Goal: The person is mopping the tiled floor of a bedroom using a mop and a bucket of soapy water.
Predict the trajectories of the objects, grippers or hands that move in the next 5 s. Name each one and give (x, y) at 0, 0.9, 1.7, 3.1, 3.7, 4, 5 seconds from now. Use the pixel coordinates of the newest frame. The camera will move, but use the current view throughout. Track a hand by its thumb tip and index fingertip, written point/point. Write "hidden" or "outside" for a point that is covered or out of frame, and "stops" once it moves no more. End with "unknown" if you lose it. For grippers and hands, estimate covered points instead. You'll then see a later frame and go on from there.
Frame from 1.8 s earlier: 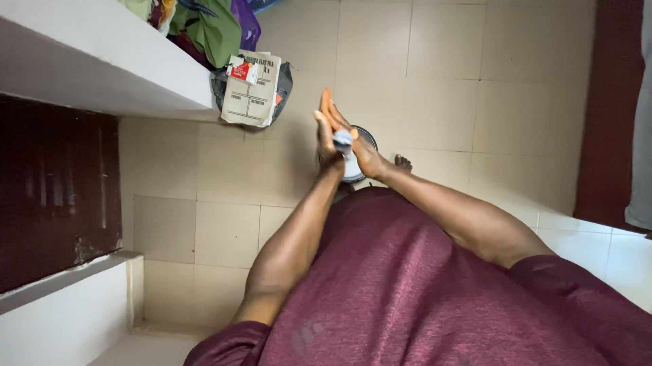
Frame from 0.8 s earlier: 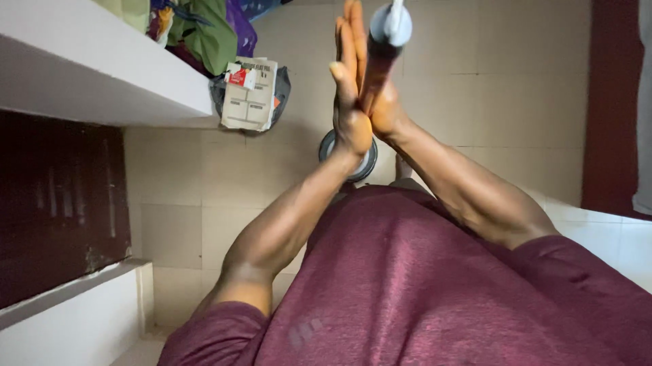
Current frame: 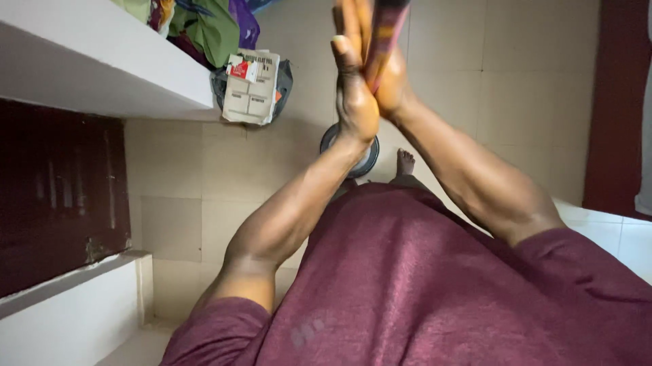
string mop with pink floral handle: (377, 71) (333, 103) (297, 77) (301, 116) (303, 117) (306, 120) (307, 121)
left hand: (327, 41)/outside (357, 120)/(353, 121) (314, 47)/(313, 64) (330, 100)/(337, 124) stops
right hand: (367, 46)/(355, 8) (352, 69)/(332, 85) (330, 129)/(332, 124) (354, 126)/(345, 99) (353, 130)/(342, 115) (354, 140)/(344, 126) (359, 147)/(349, 133)

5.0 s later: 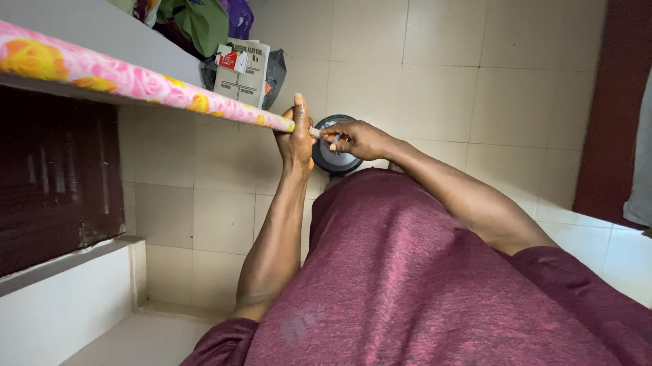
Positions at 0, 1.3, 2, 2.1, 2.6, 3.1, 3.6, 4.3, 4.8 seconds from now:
string mop with pink floral handle: (275, 122) (269, 122) (268, 124) (252, 126) (201, 158) (195, 174) (213, 164) (204, 163) (207, 156)
left hand: (297, 99)/(306, 125) (290, 97)/(298, 127) (287, 101)/(296, 127) (275, 105)/(286, 130) (208, 135)/(228, 156) (202, 152)/(223, 172) (239, 138)/(257, 158) (237, 134)/(253, 157) (238, 128)/(253, 152)
right hand: (331, 149)/(322, 133) (336, 149)/(326, 131) (333, 141)/(323, 126) (338, 132)/(329, 117) (350, 126)/(342, 111) (344, 128)/(336, 114) (324, 141)/(315, 127) (316, 142)/(310, 130) (306, 152)/(298, 138)

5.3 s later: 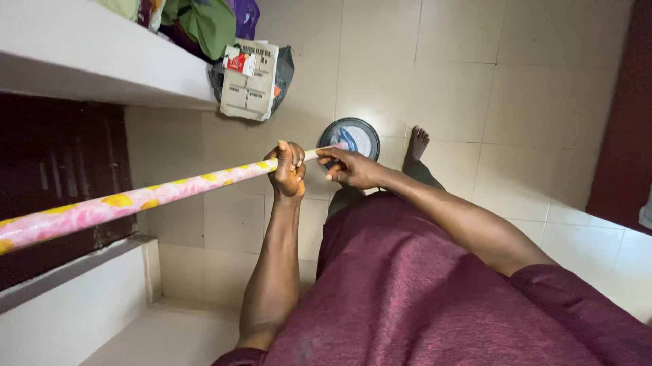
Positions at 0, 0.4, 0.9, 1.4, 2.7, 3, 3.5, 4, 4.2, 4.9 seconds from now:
string mop with pink floral handle: (244, 172) (294, 83) outside outside outside outside outside outside outside outside
left hand: (278, 142)/(290, 164) (320, 54)/(331, 76) outside outside outside outside outside outside outside outside
right hand: (329, 178)/(319, 152) (381, 116)/(367, 85) (482, 26)/(464, 4) outside outside outside outside outside outside outside

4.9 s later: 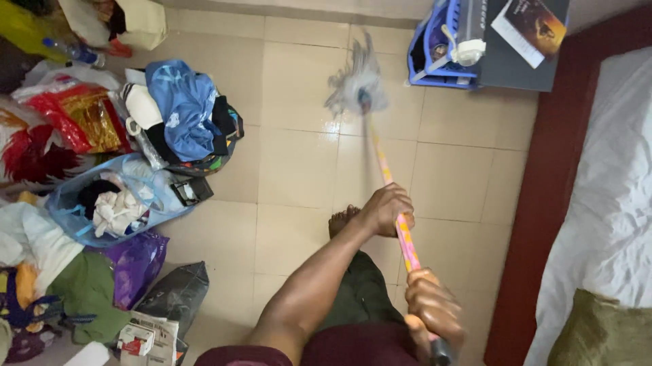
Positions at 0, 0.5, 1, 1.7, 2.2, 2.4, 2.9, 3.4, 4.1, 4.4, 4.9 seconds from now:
string mop with pink floral handle: (393, 198) (417, 151) (404, 210) (431, 210) (444, 206) (443, 257) (452, 238) (398, 274) (347, 187) (339, 177) (350, 203)
left hand: (409, 218)/(400, 218) (421, 170)/(411, 166) (392, 232)/(397, 226) (435, 215)/(423, 217) (442, 216)/(430, 214) (439, 265)/(428, 261) (449, 237)/(438, 236) (404, 270)/(395, 270) (359, 180)/(354, 189) (349, 178)/(342, 183) (363, 188)/(358, 196)
right hand: (410, 304)/(416, 317) (432, 231)/(429, 236) (400, 342)/(429, 339) (423, 303)/(450, 326) (457, 292)/(472, 317) outside (437, 323)/(461, 347) outside (360, 269)/(377, 283) (341, 259)/(357, 268) (374, 308)/(411, 298)

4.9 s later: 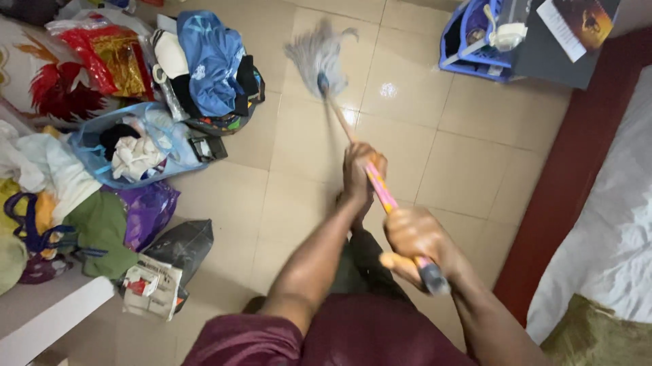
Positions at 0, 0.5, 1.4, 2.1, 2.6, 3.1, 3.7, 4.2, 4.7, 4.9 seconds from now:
string mop with pink floral handle: (367, 165) (363, 186) (348, 235) (323, 172) (312, 113) (305, 243) (331, 204) (304, 322) (359, 316) (380, 317)
left hand: (379, 157)/(373, 165) (380, 174)/(374, 182) (375, 213)/(363, 222) (333, 151)/(333, 156) (336, 107)/(331, 116) (324, 224)/(320, 237) (359, 193)/(353, 196) (330, 287)/(326, 295) (375, 287)/(366, 290) (391, 297)/(385, 296)
right hand: (380, 256)/(416, 252) (361, 295)/(394, 297) (393, 359)/(403, 356) (317, 270)/(338, 278) (318, 190)/(341, 199) (340, 317)/(373, 318) (342, 312)/(366, 324) outside outside outside

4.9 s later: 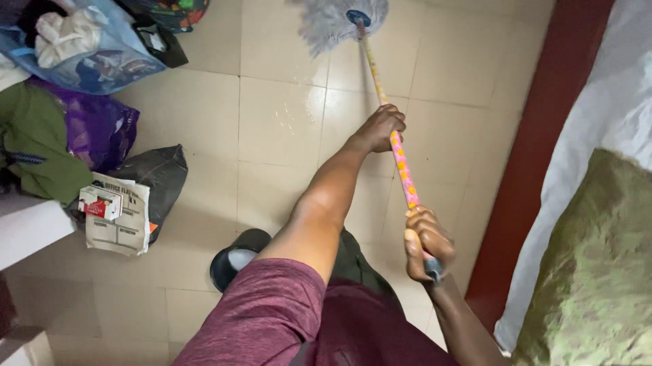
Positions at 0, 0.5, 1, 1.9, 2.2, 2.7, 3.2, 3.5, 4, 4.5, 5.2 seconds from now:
string mop with pink floral handle: (392, 130) (414, 179) (416, 249) (334, 229) (374, 264) (397, 277) (402, 252) (410, 242) (394, 288) (327, 236) (406, 340)
left hand: (401, 138)/(393, 138) (417, 183)/(411, 183) (421, 248)/(416, 246) (346, 211)/(337, 212) (378, 247)/(370, 248) (397, 269)/(391, 265) (400, 236)/(396, 232) (411, 238)/(405, 236) (387, 280)/(388, 276) (334, 212)/(326, 217) (406, 319)/(403, 316)
right hand: (413, 232)/(422, 253) (444, 297)/(437, 298) outside (365, 343)/(381, 357) outside outside (416, 298)/(409, 306) (414, 293)/(411, 305) (399, 352)/(398, 355) (319, 288)/(335, 298) outside

